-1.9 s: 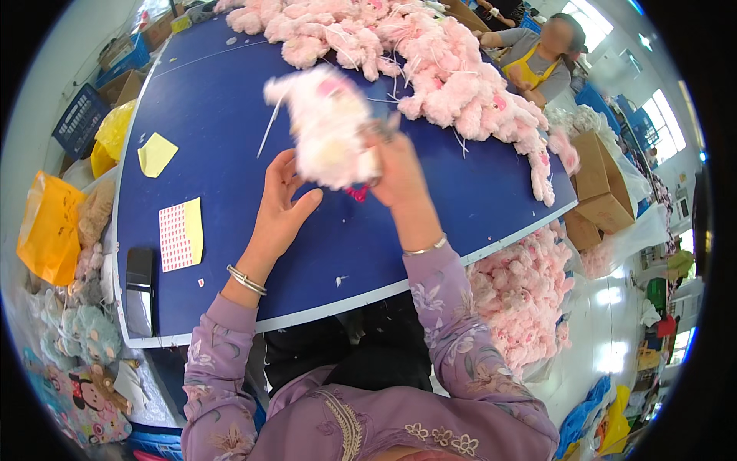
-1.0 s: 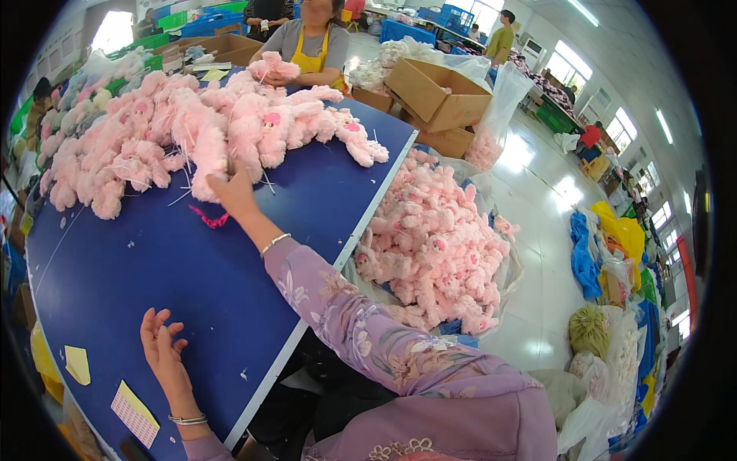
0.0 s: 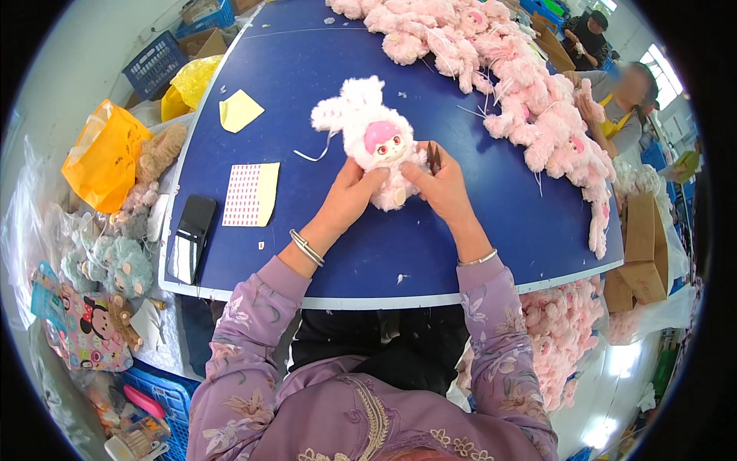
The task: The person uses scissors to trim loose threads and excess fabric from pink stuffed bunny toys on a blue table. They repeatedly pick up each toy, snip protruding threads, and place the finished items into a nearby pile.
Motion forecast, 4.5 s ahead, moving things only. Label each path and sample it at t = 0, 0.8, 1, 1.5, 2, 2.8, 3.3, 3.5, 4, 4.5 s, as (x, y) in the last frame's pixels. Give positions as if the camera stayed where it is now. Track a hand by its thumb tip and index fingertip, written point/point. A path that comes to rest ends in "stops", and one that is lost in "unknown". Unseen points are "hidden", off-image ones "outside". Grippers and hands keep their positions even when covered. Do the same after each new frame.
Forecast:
pink plush bunny: (382, 148) (401, 164) (394, 155) (532, 131) hidden hidden hidden hidden hidden hidden
pink plush bunny: (521, 111) (521, 111) (521, 111) (531, 121) (541, 132) (406, 151) (393, 160) (389, 151) (378, 149) (380, 135)
thread scissors with pink cord: (433, 159) (444, 164) (435, 161) (497, 154) (536, 151) (472, 141) (444, 158) (434, 157) (429, 155) (431, 163)
left hand: (383, 171)/(382, 147) (385, 180)/(393, 165) (376, 166)/(392, 163) (372, 158)/(385, 154) (380, 161)/(394, 164) (407, 187)/(396, 155) (389, 161)/(391, 161) (371, 154)/(383, 151) (375, 163)/(386, 159) (384, 169)/(384, 149)
right hand: (402, 167)/(407, 154) (422, 170)/(420, 159) (413, 164)/(414, 167) (561, 141)/(543, 129) (526, 146)/(534, 146) (452, 139)/(433, 127) (423, 159)/(422, 152) (409, 163)/(410, 157) (410, 158)/(408, 160) (410, 161)/(413, 170)

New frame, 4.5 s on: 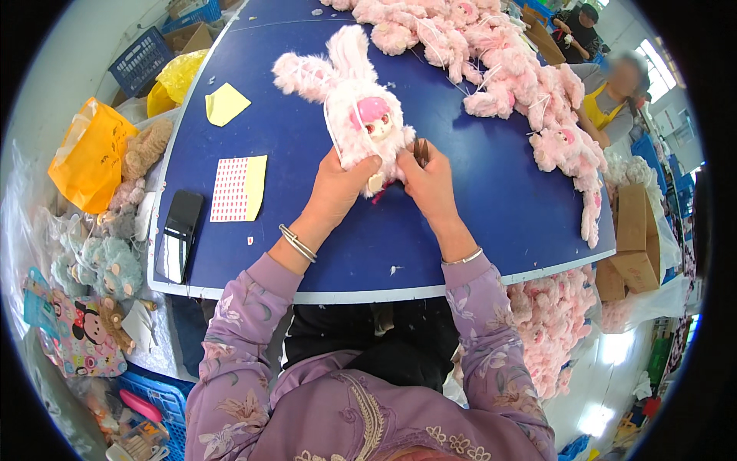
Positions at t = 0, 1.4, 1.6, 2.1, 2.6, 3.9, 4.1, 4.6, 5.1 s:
pink plush bunny: (368, 124) (388, 131) (389, 130) (375, 127) (382, 129) (408, 148) stops
thread scissors with pink cord: (421, 152) (435, 151) (432, 153) (429, 155) (434, 154) (442, 148) (441, 148) hidden hidden
left hand: (373, 159)/(373, 139) (380, 162)/(378, 138) (377, 163)/(376, 141) (359, 146)/(360, 138) (359, 144)/(358, 143) (377, 175)/(372, 165) (378, 177)/(373, 167) (367, 175)/(350, 173) (365, 170)/(355, 166)
right hand: (400, 150)/(403, 160) (412, 150)/(410, 148) (411, 151)/(407, 154) (400, 158)/(403, 146) (406, 156)/(411, 157) (399, 160)/(415, 129) (398, 160)/(414, 130) (390, 164)/(408, 140) (393, 159)/(406, 138)

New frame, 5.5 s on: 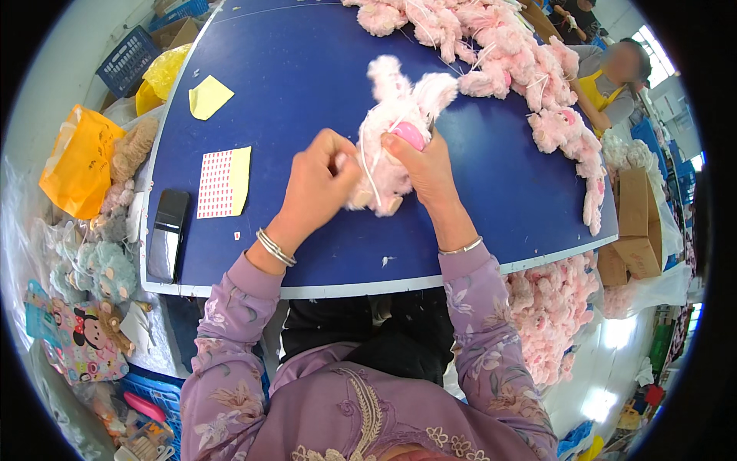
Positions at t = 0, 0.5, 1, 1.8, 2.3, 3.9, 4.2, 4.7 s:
pink plush bunny: (391, 141) (374, 155) (366, 164) (371, 185) (355, 175) hidden hidden hidden
pink plush bunny: (489, 74) (489, 74) (489, 74) (489, 74) (489, 74) (399, 134) (379, 147) (373, 153)
thread scissors with pink cord: hidden hidden hidden (451, 131) (419, 151) (490, 79) (424, 127) hidden
left hand: (349, 159)/(349, 157) (374, 170)/(358, 132) (379, 175)/(368, 137) (386, 188)/(376, 154) (357, 156)/(355, 142) (389, 199)/(371, 125) (384, 173)/(370, 130) (372, 157)/(367, 126)
right hand: (386, 139)/(395, 118) (368, 175)/(384, 126) (370, 180)/(373, 143) (424, 128)/(429, 138) (399, 155)/(393, 149) (438, 81)/(450, 105) (420, 101)/(409, 109) (377, 177)/(373, 126)

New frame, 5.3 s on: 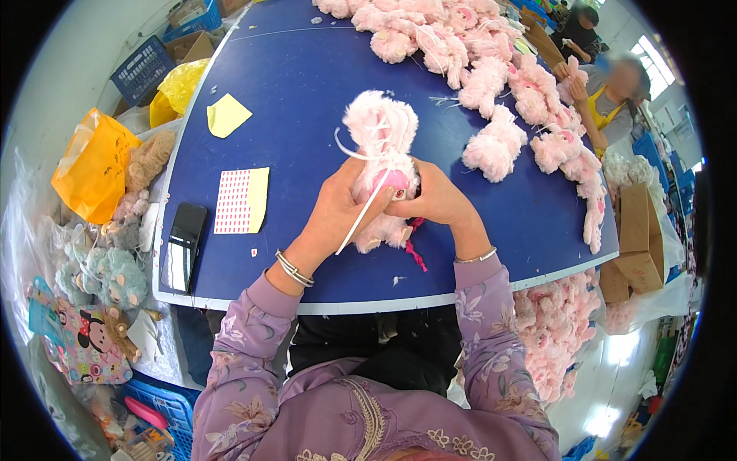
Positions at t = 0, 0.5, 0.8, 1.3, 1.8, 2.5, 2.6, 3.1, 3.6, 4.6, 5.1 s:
pink plush bunny: (386, 184) (381, 202) (374, 212) (367, 219) (389, 171) (373, 145) (370, 149) (610, 344) hidden hidden hidden
pink plush bunny: (495, 146) (495, 146) (495, 146) (495, 146) (495, 146) (495, 146) (495, 146) (489, 138) (427, 141) (356, 148) (353, 157)
thread scissors with pink cord: hidden hidden hidden hidden hidden (412, 165) (427, 161) (457, 157) (484, 154) (408, 184) (415, 176)
left hand: (393, 191)/(385, 159) (363, 163)/(361, 174) (353, 156)/(351, 178) (341, 152)/(339, 167) (388, 188)/(376, 156) (350, 158)/(361, 154) (353, 155)/(361, 146) (362, 158)/(375, 154) (383, 180)/(373, 142) (371, 177)/(367, 166) (378, 186)/(381, 179)
right hand: (388, 209)/(382, 169) (388, 228)/(377, 194) (384, 238)/(370, 201) (373, 240)/(357, 197) (411, 150)/(397, 151) (388, 172)/(388, 170) (400, 166)/(401, 160) (480, 161)/(496, 136) (471, 141)/(461, 140) (376, 188)/(376, 187) (390, 185)/(400, 160)

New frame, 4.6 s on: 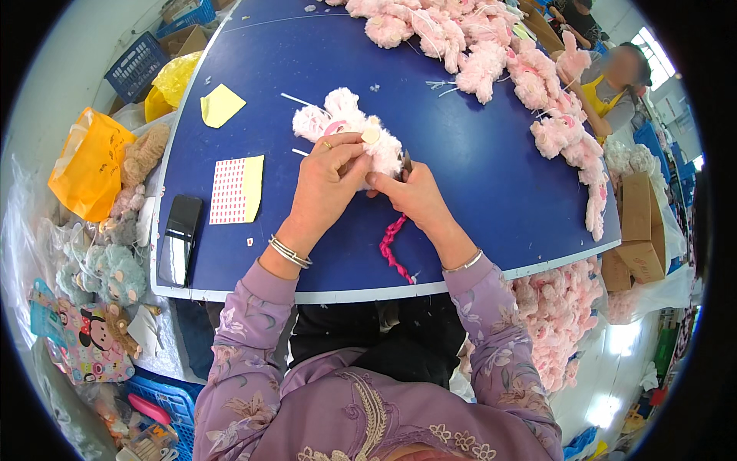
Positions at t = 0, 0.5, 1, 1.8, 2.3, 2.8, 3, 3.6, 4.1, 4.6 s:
pink plush bunny: (351, 134) (349, 143) (353, 140) (360, 140) (357, 139) (356, 137) (356, 138) (363, 144) (368, 146) (392, 148)
thread scissors with pink cord: (405, 168) (412, 161) (414, 160) (417, 196) (408, 189) (409, 189) (408, 186) (410, 175) (413, 172) (437, 166)
left hand: (367, 162)/(363, 151) (374, 171)/(377, 164) (381, 177)/(379, 165) (377, 165)/(373, 165) (377, 165)/(370, 166) (375, 168)/(371, 167) (375, 167)/(371, 167) (385, 185)/(371, 173) (386, 189)/(374, 179) (383, 202)/(373, 191)
right hand: (372, 173)/(372, 173) (386, 170)/(396, 145) (394, 171)/(396, 154) (415, 170)/(406, 195) (406, 169)/(404, 195) (408, 169)/(405, 196) (408, 170)/(406, 195) (392, 185)/(391, 182) (395, 171)/(393, 177) (422, 166)/(420, 178)

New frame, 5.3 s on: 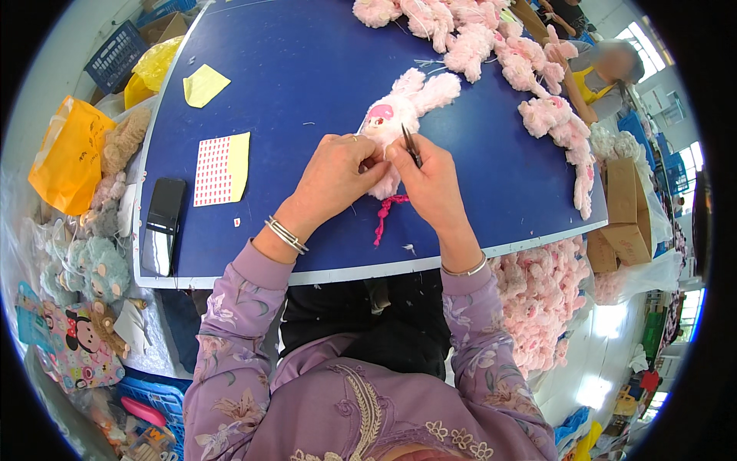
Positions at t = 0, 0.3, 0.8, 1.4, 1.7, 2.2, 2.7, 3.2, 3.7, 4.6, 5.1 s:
pink plush bunny: (388, 124) (387, 123) (389, 124) (391, 123) (400, 130) (406, 132) (592, 135) hidden hidden hidden hidden
pink plush bunny: (545, 115) (545, 115) (545, 115) (545, 115) (545, 115) (545, 115) (545, 113) (545, 112) (398, 111) (404, 134) (398, 139)
thread scissors with pink cord: (412, 150) (421, 162) (402, 166) (458, 134) (443, 140) (435, 154) (438, 150) (440, 145) (443, 140) (449, 125) (437, 122)
left hand: (386, 163)/(372, 164) (380, 156)/(370, 154) (381, 155)/(370, 153) (386, 159)/(384, 155) (389, 190)/(391, 198) (384, 177)/(375, 152) (390, 172)/(386, 125) (385, 167)/(387, 139) (391, 152)/(381, 128) (402, 179)/(407, 167) (407, 173)/(408, 158)
right hand: (394, 147)/(395, 156) (417, 162)/(420, 170) (398, 169)/(411, 175) (445, 126)/(439, 146) (437, 121)/(427, 143) (408, 156)/(408, 143) (601, 163)/(580, 126) (524, 117)/(533, 117) (424, 138)/(427, 151) (411, 131)/(414, 109) (429, 117)/(411, 116)

